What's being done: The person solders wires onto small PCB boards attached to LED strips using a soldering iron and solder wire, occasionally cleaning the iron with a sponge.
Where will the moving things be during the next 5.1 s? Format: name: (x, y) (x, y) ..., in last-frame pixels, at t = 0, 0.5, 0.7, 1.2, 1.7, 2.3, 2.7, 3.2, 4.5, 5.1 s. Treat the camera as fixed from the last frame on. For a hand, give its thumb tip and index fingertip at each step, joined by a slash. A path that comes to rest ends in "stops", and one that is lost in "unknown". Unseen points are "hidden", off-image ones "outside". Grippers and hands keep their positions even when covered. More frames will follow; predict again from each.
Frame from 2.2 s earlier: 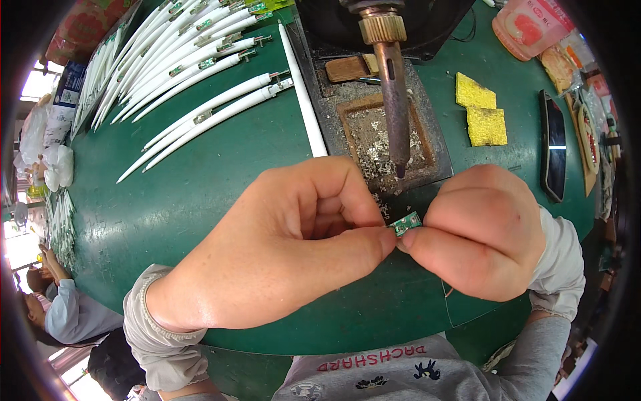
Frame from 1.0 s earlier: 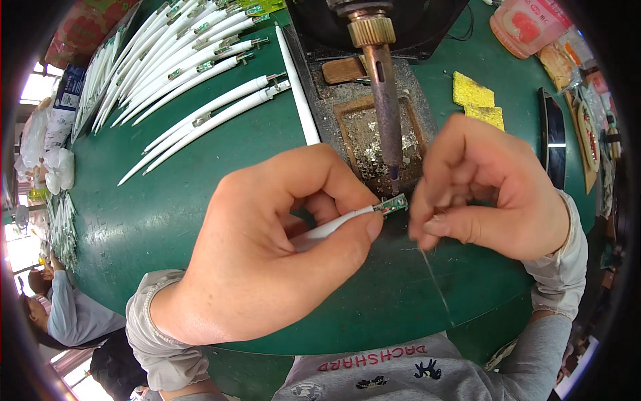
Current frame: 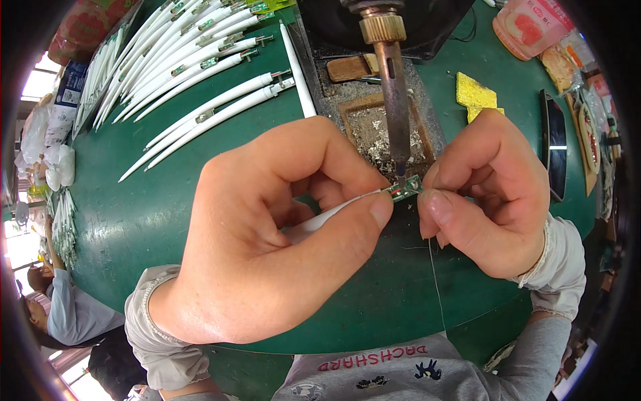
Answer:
thin solder wire: (433, 263) (439, 259) (467, 255) (459, 279) (452, 297) (425, 277) (429, 278) (426, 274) (425, 263) (435, 257)
white tapered tube with circuit board: (311, 225) (312, 227) (324, 240) (334, 280) stops
white tapered tube with circuit board: (217, 119) (217, 119) (217, 119) (217, 119) (142, 175) (326, 253) (330, 250) (331, 247) (329, 242) (314, 218)
left hand: (367, 219)/(353, 205) (361, 219)/(353, 209) (364, 234)/(365, 224) (344, 229)/(340, 212) (276, 142)/(266, 133) (359, 255)/(360, 231) (361, 256)/(367, 234) (359, 250)/(363, 232) (359, 240)/(360, 222) (349, 210)/(340, 197)
right hand: (433, 207)/(453, 179) (445, 192)/(456, 169) (453, 178)/(452, 167) (407, 226)/(414, 211) (417, 275)/(436, 249) (412, 246)/(410, 225) (417, 245)/(418, 224) (415, 241)/(417, 226) (414, 241)/(410, 217) (430, 208)/(439, 187)

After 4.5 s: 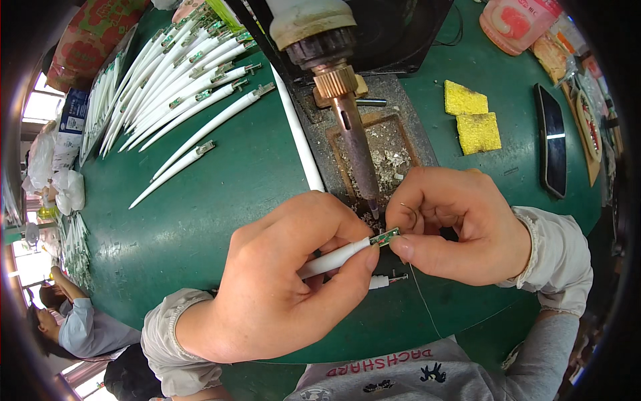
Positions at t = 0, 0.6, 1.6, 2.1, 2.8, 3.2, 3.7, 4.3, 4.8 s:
thin solder wire: (415, 278) (422, 272) (415, 273) (439, 270) (442, 269) (412, 276) (397, 279) (425, 275) (413, 277)
white tapered tube with circuit board: (316, 267) (299, 248) (287, 251) (288, 250) (289, 271) stops
white tapered tube with circuit board: (168, 174) (168, 174) (168, 174) (168, 174) (213, 145) (273, 224) (314, 262) (308, 248) (307, 242)
left hand: (352, 259)/(351, 242) (338, 233)/(330, 222) (352, 243)/(337, 227) (347, 239)/(336, 225) (196, 158)/(192, 145) (300, 237)/(303, 218) (349, 263)/(348, 242) (345, 244)/(340, 233) (342, 239)/(334, 222)
right hand: (403, 257)/(399, 235) (415, 226)/(424, 206) (415, 225)/(425, 198) (426, 195)/(434, 185) (417, 202)/(427, 197) (404, 255)/(402, 218) (404, 248)/(400, 219) (428, 214)/(426, 207) (409, 225)/(413, 221)

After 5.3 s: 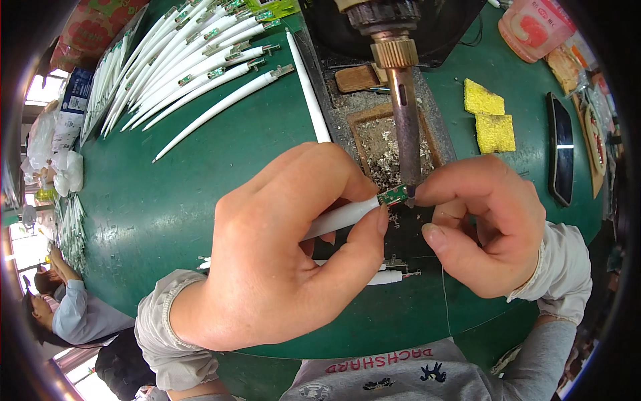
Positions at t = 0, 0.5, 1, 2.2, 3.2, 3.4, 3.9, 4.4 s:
thin solder wire: (443, 276) (441, 275) (426, 272) (447, 299) (444, 269) (440, 268) (443, 270) (467, 262)
white tapered tube with circuit board: (325, 223) (324, 220) (327, 225) (334, 257) (318, 236) (319, 236) (321, 244) (325, 247)
left hand: (355, 216)/(349, 200) (353, 215)/(347, 199) (356, 219)/(353, 200) (375, 252)/(372, 234) (366, 230)/(361, 217) (369, 228)/(364, 214) (372, 243)/(366, 224) (366, 245)/(365, 228)
right hand: (439, 230)/(432, 197) (439, 253)/(420, 217) (437, 215)/(442, 196) (427, 249)/(425, 247) (437, 227)/(446, 200) (436, 222)/(448, 197) (445, 223)/(461, 191) (453, 183)/(459, 168)

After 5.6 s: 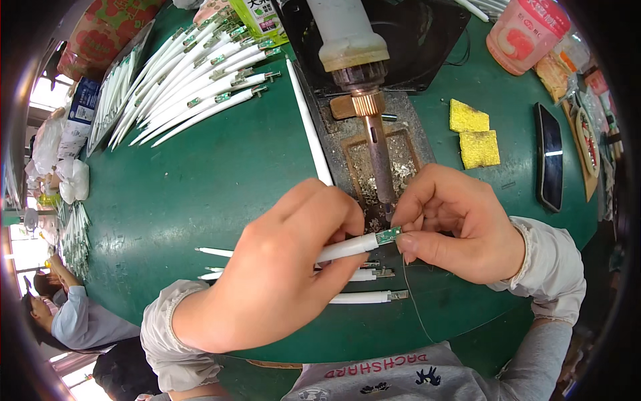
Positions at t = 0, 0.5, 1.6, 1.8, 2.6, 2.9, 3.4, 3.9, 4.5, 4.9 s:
thin solder wire: (407, 278) (405, 278) (417, 276) (415, 274) (421, 284) (418, 275) (423, 280) (418, 276) (433, 275) (424, 273)
white tapered tube with circuit board: (330, 252) (329, 259) (313, 244) (307, 242) (339, 246) (330, 256) (338, 252) (334, 254) (318, 247) (314, 244)
left hand: (349, 254)/(349, 231) (361, 261)/(360, 242) (364, 242)/(355, 226) (359, 238)/(350, 223) (382, 247)/(375, 232) (363, 259)/(362, 239) (371, 261)/(365, 246) (363, 253)/(361, 240) (361, 242)/(356, 231) (362, 239)/(354, 228)
right hand: (406, 247)/(405, 219) (408, 251)/(407, 222) (420, 232)/(429, 211) (417, 231)/(427, 211) (407, 242)/(408, 230) (400, 231)/(408, 218) (405, 247)/(407, 240) (396, 237)/(403, 222) (426, 238)/(429, 200) (420, 231)/(433, 206)

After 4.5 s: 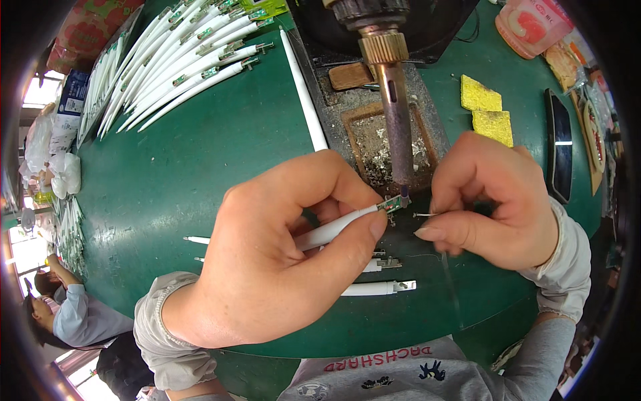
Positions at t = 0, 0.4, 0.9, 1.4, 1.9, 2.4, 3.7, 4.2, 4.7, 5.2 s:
thin solder wire: (447, 269) (438, 267) (438, 270) (460, 263) (453, 271) (449, 274) (425, 271) (422, 273) (420, 268) (425, 266)
white tapered tube with circuit board: (316, 237) (310, 234) (311, 245) (325, 247) (330, 240) stops
white tapered tube with circuit board: (192, 91) (192, 91) (192, 91) (192, 91) (192, 91) (206, 120) (315, 233) (316, 233) (304, 230) (299, 227)
left hand: (365, 230)/(360, 217) (367, 228)/(358, 215) (372, 241)/(362, 227) (354, 249)/(360, 232) (330, 242)/(335, 221) (241, 98)/(241, 84) (355, 223)/(346, 211) (351, 230)/(348, 211) (361, 229)/(350, 211) (355, 224)/(340, 207)
right hand: (438, 226)/(444, 183) (435, 219)/(450, 190) (441, 218)/(465, 190) (442, 194)/(451, 172) (425, 208)/(434, 194) (426, 228)/(439, 205) (429, 225)/(438, 202) (434, 225)/(444, 197) (428, 220)/(442, 192) (432, 209)/(445, 183)

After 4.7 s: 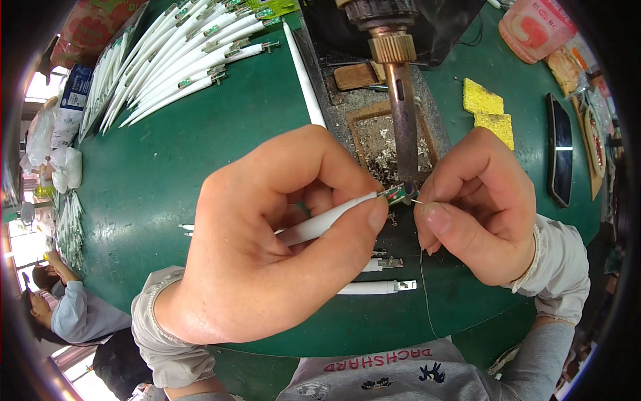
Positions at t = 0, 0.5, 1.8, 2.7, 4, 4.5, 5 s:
thin solder wire: (422, 269) (426, 267) (436, 275) (415, 276) (414, 278) (414, 277) (417, 271)
white tapered tube with circuit board: (172, 98) (172, 98) (275, 145) (320, 251) (320, 252) (319, 252) (317, 242)
left hand: (364, 229)/(353, 211) (358, 224)/(343, 207) (273, 155)/(268, 138) (359, 253)/(362, 233) (365, 252)/(362, 231) (362, 253)/(361, 230) (365, 242)/(359, 224)
right hand: (430, 221)/(445, 194) (434, 210)/(447, 185) (423, 228)/(430, 199) (414, 242)/(416, 210) (415, 250)/(411, 216) (415, 252)/(413, 215) (435, 211)/(434, 183)

